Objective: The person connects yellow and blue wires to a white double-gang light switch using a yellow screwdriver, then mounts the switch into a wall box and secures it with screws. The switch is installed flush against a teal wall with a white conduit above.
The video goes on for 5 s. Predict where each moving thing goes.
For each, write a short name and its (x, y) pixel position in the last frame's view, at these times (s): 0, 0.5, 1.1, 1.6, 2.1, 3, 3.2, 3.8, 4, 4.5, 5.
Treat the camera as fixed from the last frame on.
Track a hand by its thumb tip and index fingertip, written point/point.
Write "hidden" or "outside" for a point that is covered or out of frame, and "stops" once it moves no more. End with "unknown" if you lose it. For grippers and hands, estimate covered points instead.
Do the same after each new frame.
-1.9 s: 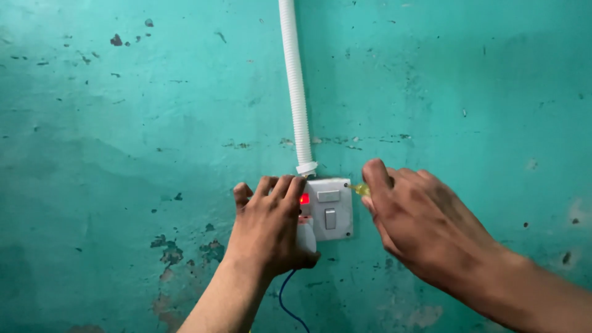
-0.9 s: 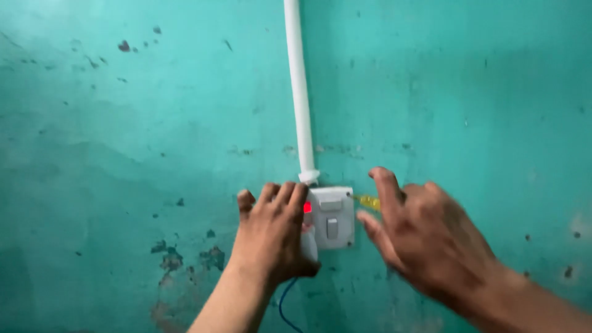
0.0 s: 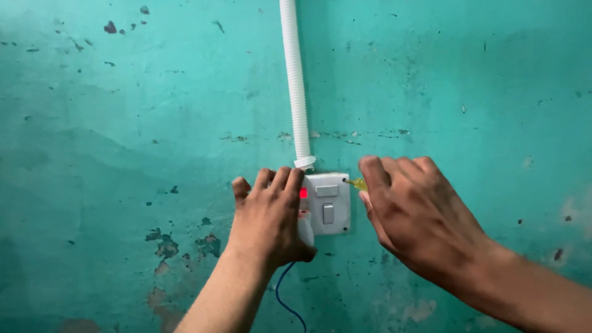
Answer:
left hand: (299, 254)/(297, 176) (298, 253)/(297, 179) (296, 250)/(298, 177) (298, 257)/(297, 174) (297, 255)/(296, 177) (302, 258)/(299, 174) (300, 255)/(299, 176) (304, 257)/(299, 178) (304, 254)/(301, 179) (307, 262)/(299, 176) (310, 262)/(302, 175)
right hand: (360, 196)/(370, 182) (358, 204)/(369, 186) (361, 204)/(382, 199) (362, 196)/(378, 190) (357, 199)/(368, 182) (349, 199)/(362, 186) (362, 202)/(374, 187) (361, 200)/(372, 181) (362, 192)/(372, 175) (361, 198)/(384, 199) (356, 191)/(370, 182)

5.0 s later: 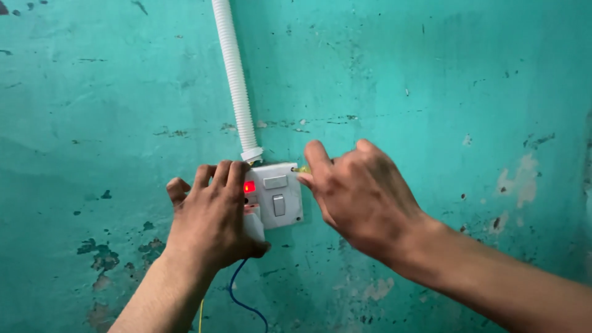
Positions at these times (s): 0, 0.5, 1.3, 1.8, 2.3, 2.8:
yellow screwdriver: (303, 171) (300, 168) (300, 170) (304, 174) (326, 187) (330, 226)
left hand: (259, 255)/(245, 165) (252, 250)/(243, 166) (241, 246)/(244, 167) (246, 249)/(246, 164) stops
right hand: (297, 178)/(312, 167) (300, 182)/(310, 158) (299, 181)/(307, 168) (303, 185)/(312, 179) (325, 204)/(322, 192) (327, 231)/(325, 221)

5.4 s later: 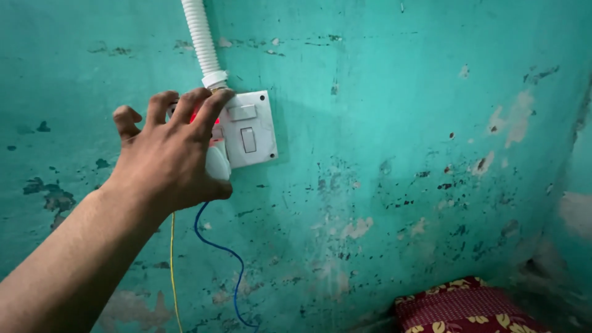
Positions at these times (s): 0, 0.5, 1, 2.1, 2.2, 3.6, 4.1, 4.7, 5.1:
yellow screwdriver: hidden hidden (363, 295) (312, 172) (314, 167) (335, 183) (327, 168) (311, 172) (292, 175)

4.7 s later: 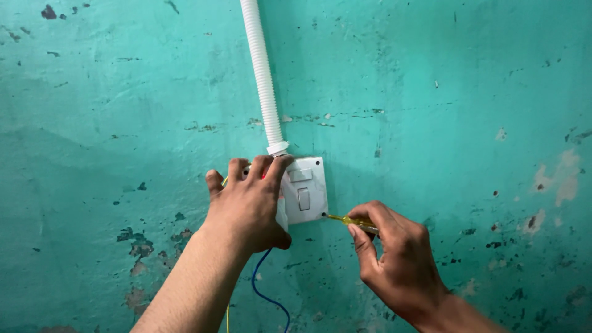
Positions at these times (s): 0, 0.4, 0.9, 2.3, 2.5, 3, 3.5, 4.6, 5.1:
yellow screwdriver: (357, 223) (341, 225) (340, 224) (340, 223) (335, 222) (333, 226) hidden (337, 222) (328, 217)
right hand: (349, 228)/(351, 220) (350, 233)/(346, 222) (341, 235)/(345, 219) (339, 232)/(348, 215) (335, 233)/(345, 223) (347, 239)/(348, 243) (345, 227)/(340, 226) (334, 227)/(340, 224) (331, 213)/(343, 226)

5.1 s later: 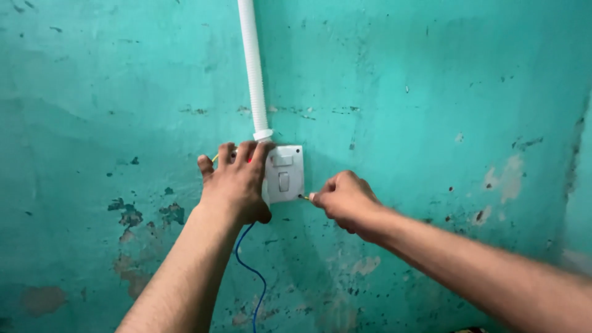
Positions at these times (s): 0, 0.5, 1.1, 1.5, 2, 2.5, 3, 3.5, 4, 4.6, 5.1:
right hand: (309, 194)/(319, 206) (311, 196)/(321, 203) (309, 196)/(315, 207) (320, 209)/(320, 211) (316, 197)/(322, 201) (318, 196)/(318, 208) (317, 204)/(319, 205) (316, 206)/(324, 204) (317, 209)/(321, 205) (321, 211)/(317, 197) (333, 207)/(327, 199)

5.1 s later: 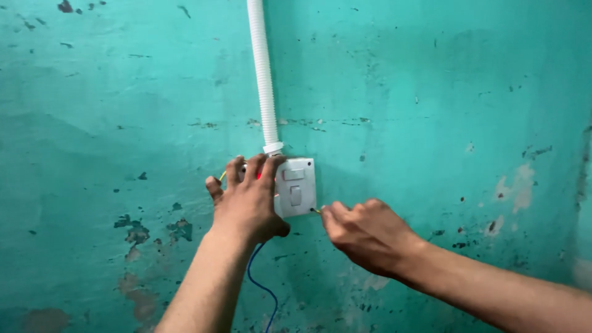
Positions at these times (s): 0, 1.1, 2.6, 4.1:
right hand: (345, 221)/(338, 212) (329, 215)/(338, 216) (337, 219)/(331, 216) (340, 222)/(334, 219)

